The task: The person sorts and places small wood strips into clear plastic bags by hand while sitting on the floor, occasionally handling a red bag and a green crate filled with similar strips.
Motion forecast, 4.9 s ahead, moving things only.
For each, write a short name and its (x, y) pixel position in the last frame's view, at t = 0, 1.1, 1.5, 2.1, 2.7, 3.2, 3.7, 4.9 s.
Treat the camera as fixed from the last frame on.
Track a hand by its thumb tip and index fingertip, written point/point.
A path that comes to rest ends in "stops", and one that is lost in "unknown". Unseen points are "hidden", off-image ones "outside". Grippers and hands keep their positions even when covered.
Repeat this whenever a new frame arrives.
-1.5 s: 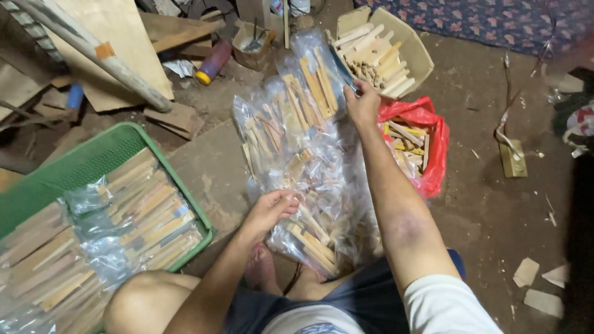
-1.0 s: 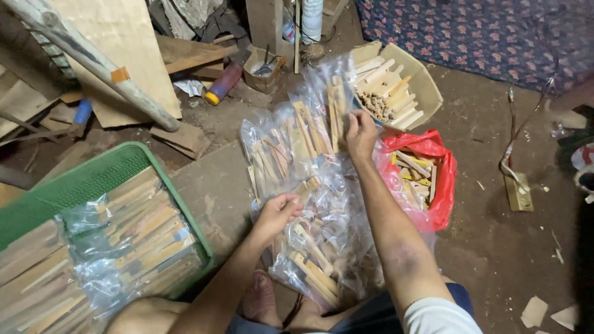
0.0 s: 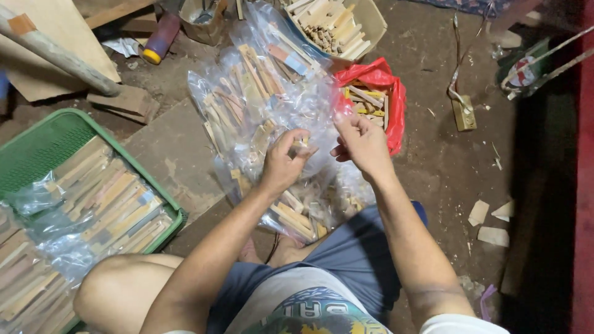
clear bag of wood strips: (314, 139) (322, 127) (320, 142) (320, 148) (321, 154) (314, 156) (327, 115) (320, 96)
pale wood strip: hidden hidden hidden hidden hidden hidden (395, 86) (365, 71)
left hand: (317, 150)/(309, 134) (315, 129)/(315, 131) (314, 127)/(315, 129) (314, 133)/(316, 138) (310, 135)/(309, 143) (298, 154)/(294, 147) (313, 103)/(307, 110) (312, 79)/(310, 91)
right hand: (336, 118)/(339, 125) (336, 129)/(356, 111) (334, 160)/(320, 136) (340, 154)/(338, 143) (342, 178)/(348, 172) (331, 175)/(331, 174) (397, 73)/(394, 76) (401, 69)/(407, 54)

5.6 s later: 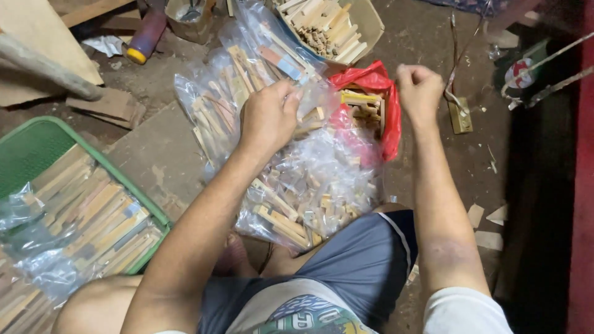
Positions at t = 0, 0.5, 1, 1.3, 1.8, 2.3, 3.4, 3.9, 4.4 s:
clear bag of wood strips: (311, 111) (320, 100) (315, 107) (313, 116) (283, 118) (286, 99) (282, 74) (284, 60) (284, 97)
yellow wood strip: (360, 96) (363, 93) (385, 86) (381, 104) hidden hidden hidden hidden hidden
orange-tan wood strip: (341, 17) (341, 17) (341, 17) (341, 17) (341, 17) (341, 17) (341, 17) (338, 6) (297, 64)
left hand: (297, 98)/(299, 99) (304, 91)/(309, 95) (301, 98)/(304, 101) (300, 100)/(299, 103) (278, 106)/(282, 106) (274, 86)/(277, 90) (264, 58)/(272, 58) (269, 47)/(277, 48) (272, 76)/(274, 79)
right hand: (403, 69)/(400, 73) (373, 106)/(376, 100) (417, 104)/(418, 100) (426, 101)/(430, 88) (294, 122)/(287, 111) (303, 98)/(292, 86) (337, 37)/(343, 32) (340, 27)/(343, 30) (340, 77)/(340, 56)

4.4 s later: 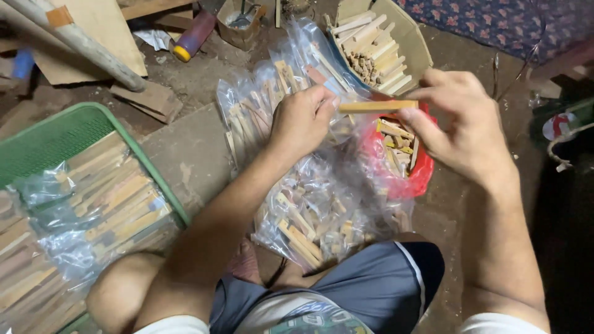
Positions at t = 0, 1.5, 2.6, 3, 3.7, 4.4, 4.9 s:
clear bag of wood strips: (339, 125) (374, 30) (339, 89) (330, 107) (310, 158) (319, 181) (255, 149)
left hand: (331, 103)/(331, 106) (359, 18)/(363, 25) (344, 53)/(347, 58) (333, 72)/(335, 75) (306, 124)/(309, 121) (347, 204)/(325, 124) (279, 184)/(273, 186)
right hand: (406, 119)/(410, 98) (384, 73)/(387, 74) (345, 72)/(356, 62) (340, 96)/(332, 88) (339, 121)/(326, 121) (335, 135)/(341, 108) (290, 171)/(294, 157)

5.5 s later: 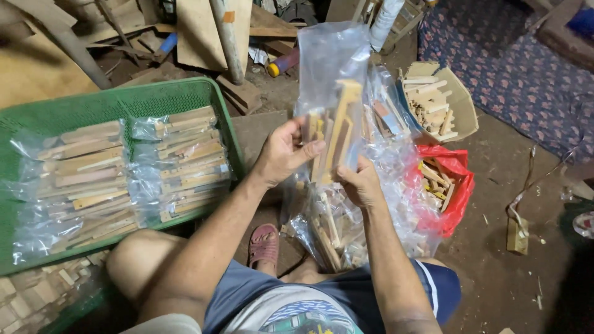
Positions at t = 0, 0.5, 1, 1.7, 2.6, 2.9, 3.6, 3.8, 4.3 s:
clear bag of wood strips: (331, 125) (288, 135) (183, 174) (80, 222) (110, 199) stops
clear bag of wood strips with blue piece: (392, 103) (392, 103) (392, 103) (392, 103) (392, 103) (392, 103) (392, 103) (395, 98) (408, 91)
left hand: (327, 146)/(321, 122) (287, 114)/(280, 102) (125, 159)/(131, 161) (16, 227)/(21, 221) (262, 160)/(254, 148) (305, 168)/(299, 159) (321, 171)/(319, 162) stops
right hand: (337, 170)/(343, 162) (314, 165)/(295, 162) (220, 171)/(223, 173) (107, 217)/(127, 206) (336, 178)/(334, 180) (400, 163)/(398, 165) (406, 119)/(412, 116) (404, 121)/(409, 121) (414, 118)/(414, 121)

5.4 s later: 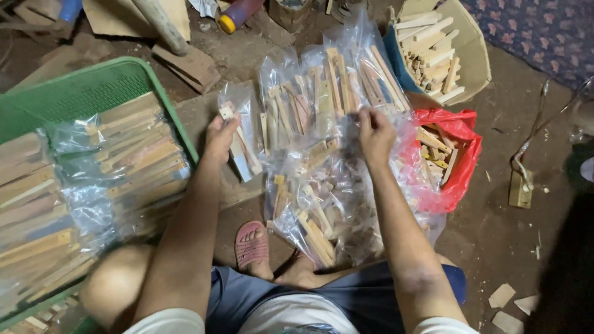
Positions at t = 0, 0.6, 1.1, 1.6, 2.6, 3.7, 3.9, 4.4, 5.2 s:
clear bag of wood strips with blue piece: (239, 139) (254, 129) (255, 124) (255, 124) hidden hidden hidden hidden hidden
clear bag of wood strips: (385, 76) (391, 69) (408, 56) (327, 100) (255, 127) hidden hidden hidden hidden
clear bag of wood strips: (369, 85) (369, 85) (369, 85) (369, 85) (377, 68) (255, 137) (257, 132) (257, 119) (263, 122)
clear bag of wood strips with blue piece: hidden hidden hidden hidden hidden (389, 77) (390, 81) (396, 83) (310, 102)
left hand: (240, 116)/(234, 114) (255, 120)/(245, 118) (361, 76)/(345, 60) (340, 98)/(329, 87) (268, 115)/(253, 106) (266, 133)/(252, 127) (263, 133)/(246, 126) (276, 121)/(263, 112) (330, 101)/(315, 87)
right hand: (360, 113)/(360, 110) (391, 100)/(399, 104) (415, 101)/(417, 100) (337, 141)/(339, 137) (401, 85)/(395, 86) (404, 93)/(406, 91) (399, 99)/(405, 102) (413, 98)/(408, 98) (337, 131)/(330, 134)

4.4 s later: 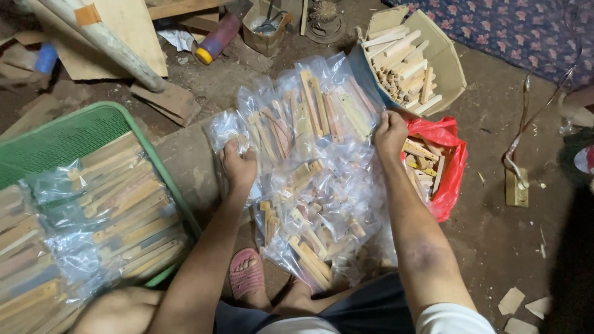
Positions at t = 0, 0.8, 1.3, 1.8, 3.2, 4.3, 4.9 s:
clear bag of wood strips with blue piece: (366, 100) (273, 135) (232, 175) (224, 160) stops
clear bag of wood strips: (314, 102) (314, 102) (314, 102) (321, 107) (255, 164) (251, 157) (251, 157)
clear bag of pale wood strips: (351, 113) (351, 113) (351, 113) (351, 113) (339, 105) (213, 180) (201, 169)
left hand: (251, 149)/(237, 141) (292, 132)/(279, 117) (241, 161)/(223, 157) (257, 149)/(240, 139) (251, 157)/(239, 150) (214, 156)/(208, 157) (200, 165)/(189, 167)
right hand: (385, 112)/(380, 113) (306, 159)/(300, 162) (348, 106)/(350, 105) (340, 118)/(336, 114) (347, 108)/(348, 109) (226, 182)/(224, 177) (348, 114)/(363, 103)

